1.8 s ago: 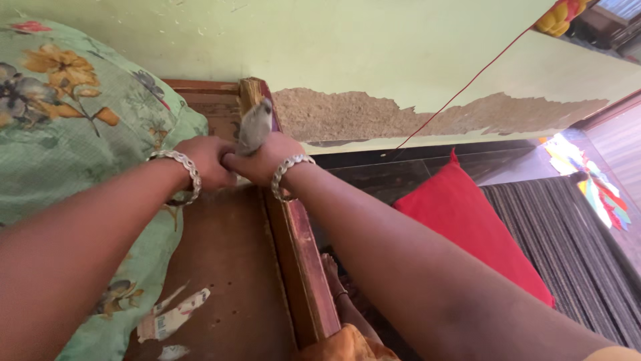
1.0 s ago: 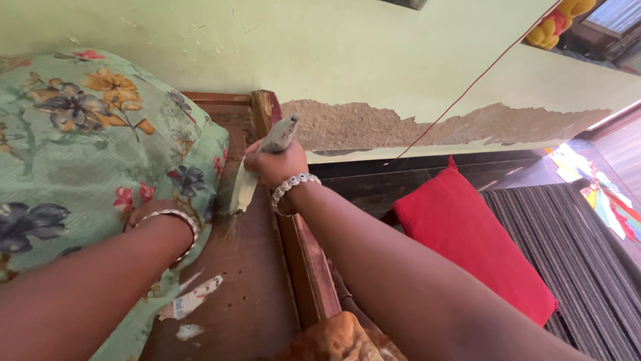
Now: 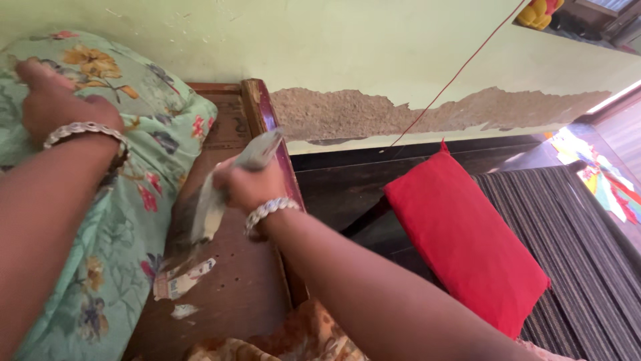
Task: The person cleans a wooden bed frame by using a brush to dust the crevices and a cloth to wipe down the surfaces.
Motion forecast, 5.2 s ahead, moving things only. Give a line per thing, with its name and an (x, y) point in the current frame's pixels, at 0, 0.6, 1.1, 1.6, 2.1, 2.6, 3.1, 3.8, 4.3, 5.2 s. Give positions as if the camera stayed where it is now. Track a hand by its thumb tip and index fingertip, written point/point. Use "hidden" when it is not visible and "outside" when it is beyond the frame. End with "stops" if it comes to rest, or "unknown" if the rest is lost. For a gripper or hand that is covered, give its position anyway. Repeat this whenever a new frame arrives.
grey-handled paintbrush: (228, 180) (228, 183) (218, 175) (233, 134) (222, 177) (223, 155) (244, 166) (250, 157) (250, 162) (245, 182)
green floral-covered bedding: (105, 191) (80, 180) (77, 176) (80, 162) (77, 160) (82, 160) (85, 156) (83, 153) (82, 155) (87, 155)
left hand: (85, 96)/(40, 71) (196, 246)/(176, 185) (184, 189)/(183, 174) (161, 185)/(158, 143) (156, 200)/(164, 160) (155, 199)/(158, 154) (152, 204)/(157, 160) (152, 208)/(159, 164) stops
right hand: (219, 178)/(222, 172) (212, 188)/(218, 181) (205, 169)/(209, 165) (224, 125)/(229, 126) (218, 167)/(217, 165) (213, 149)/(215, 145) (232, 167)/(247, 156) (234, 163)/(257, 148) (237, 160)/(246, 154) (238, 185)/(246, 175)

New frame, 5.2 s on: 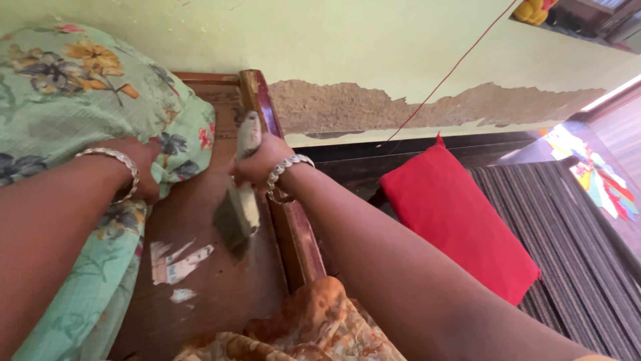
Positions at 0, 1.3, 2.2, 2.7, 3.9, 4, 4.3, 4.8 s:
grey-handled paintbrush: (242, 175) (153, 178) (220, 185) (219, 180) (226, 173) (230, 174) (232, 181) (243, 227)
green floral-covered bedding: (80, 145) (70, 191) (71, 228) (69, 214) (89, 251) (101, 265) (102, 272) (127, 277)
left hand: (150, 202)/(153, 156) (162, 239)/(147, 204) (154, 208)/(156, 184) (161, 206)/(154, 186) (176, 203)/(158, 173) (196, 201)/(167, 175) (190, 258)/(170, 237) (197, 272)/(174, 243)
right hand: (234, 179)/(243, 169) (159, 189)/(163, 166) (206, 186)/(217, 186) (205, 186)/(218, 190) (211, 182)/(220, 183) (215, 184)/(223, 183) (217, 193)/(228, 189) (231, 239)/(228, 224)

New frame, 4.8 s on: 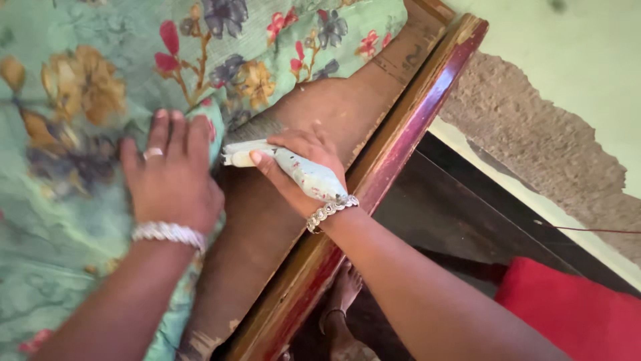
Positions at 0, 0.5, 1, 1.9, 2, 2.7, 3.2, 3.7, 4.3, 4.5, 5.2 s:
grey-handled paintbrush: (280, 160) (205, 162) (152, 146) (107, 241) (125, 250) (133, 254) (55, 236) (46, 222) outside outside outside
green floral-covered bedding: (125, 105) (135, 102) (86, 96) (18, 163) (1, 180) (42, 149) (32, 123) (38, 139) (82, 119) (76, 120) (74, 123)
left hand: (200, 163)/(200, 114) (83, 88)/(90, 54) (149, 168)/(142, 131) (131, 156)/(136, 107) (134, 196)/(116, 120) outside outside (3, 163)/(17, 145) (28, 144)/(28, 116) (24, 143)/(21, 109) (42, 129)/(31, 96)
right hand: (256, 162)/(270, 145) (180, 165)/(192, 135) (125, 155)/(161, 137) (74, 241)/(103, 218) (93, 249)/(121, 231) (92, 265)/(115, 231) (46, 246)/(63, 216) outside/(37, 229) outside (2, 272)/outside outside

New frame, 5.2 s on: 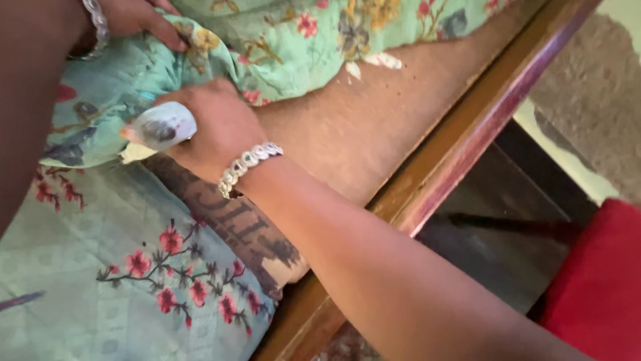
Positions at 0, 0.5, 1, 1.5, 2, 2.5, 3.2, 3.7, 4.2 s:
grey-handled paintbrush: (152, 135) (205, 220) (225, 226) (200, 125) (194, 213) (161, 221) (181, 219) (245, 166) (205, 197)
green floral-covered bedding: (200, 50) (209, 49) (216, 28) (205, 0) outside (185, 5) (228, 26) outside (191, 8)
left hand: (180, 48)/(173, 21) (181, 35)/(185, 32) (196, 36)/(183, 8) (211, 49)/(207, 27) (205, 49)/(203, 28) (201, 53)/(199, 35) (209, 57)/(209, 37) (205, 58)/(204, 38) (211, 56)/(210, 37)
right hand: (153, 147)/(154, 126) (207, 241)/(218, 210) (204, 222)/(217, 208) (166, 116)/(192, 102) (180, 232)/(215, 212) (131, 225)/(160, 203) (158, 219)/(181, 201) (195, 178)/(216, 175) (185, 189)/(210, 180)

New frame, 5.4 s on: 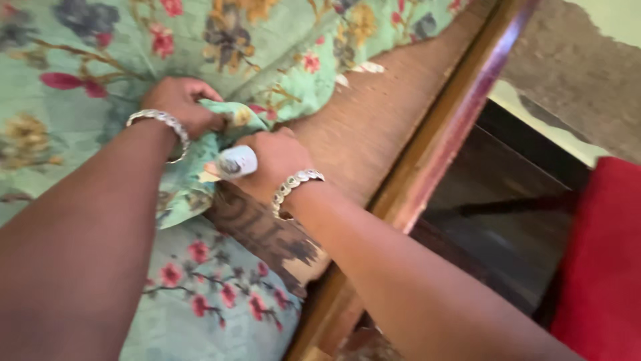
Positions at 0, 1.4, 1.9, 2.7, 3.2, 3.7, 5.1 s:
grey-handled paintbrush: (228, 165) (262, 208) (306, 278) (303, 171) (302, 215) (311, 208) (339, 167)
green floral-covered bedding: (170, 70) (199, 102) (222, 97) (229, 98) (229, 101) (227, 126) (247, 125)
left hand: (222, 128)/(219, 110) (246, 157)/(240, 137) (246, 151)/(244, 128) (244, 149)/(241, 127) (253, 143)/(247, 126) (302, 168)/(295, 154) (312, 194)/(305, 174)
right hand: (215, 176)/(240, 170) (256, 230)/(277, 216) (292, 283)/(292, 264) (277, 188)/(305, 175) (303, 249)/(311, 216) (300, 232)/(312, 209) (326, 184)/(347, 171)

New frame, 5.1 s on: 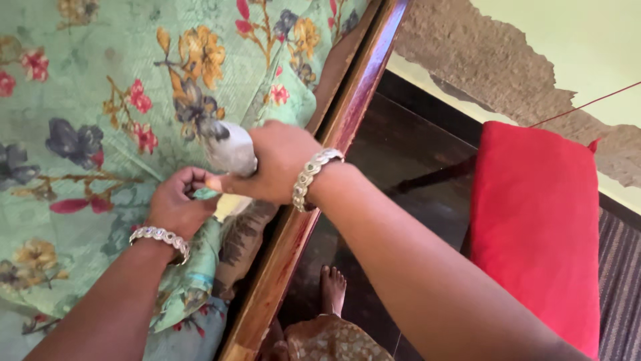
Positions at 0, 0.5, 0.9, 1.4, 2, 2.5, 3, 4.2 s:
grey-handled paintbrush: (232, 170) (239, 166) (250, 196) (253, 187) (252, 153) (252, 176) (287, 156) (307, 127)
green floral-covered bedding: (135, 140) (141, 120) (140, 108) (145, 101) (141, 100) (147, 101) (153, 108) (184, 77)
left hand: (225, 198)/(215, 181) (226, 192)/(212, 182) (229, 188)/(212, 164) (236, 205)/(208, 168) (253, 185)/(205, 157) (252, 157)/(234, 145) (253, 151)/(232, 139) (264, 180)/(244, 151)
right hand: (219, 190)/(245, 172) (228, 187)/(265, 167) (248, 214)/(252, 188) (244, 207)/(271, 187) (237, 169)/(249, 152) (265, 183)/(261, 164) (276, 181)/(282, 161) (298, 135)/(309, 129)

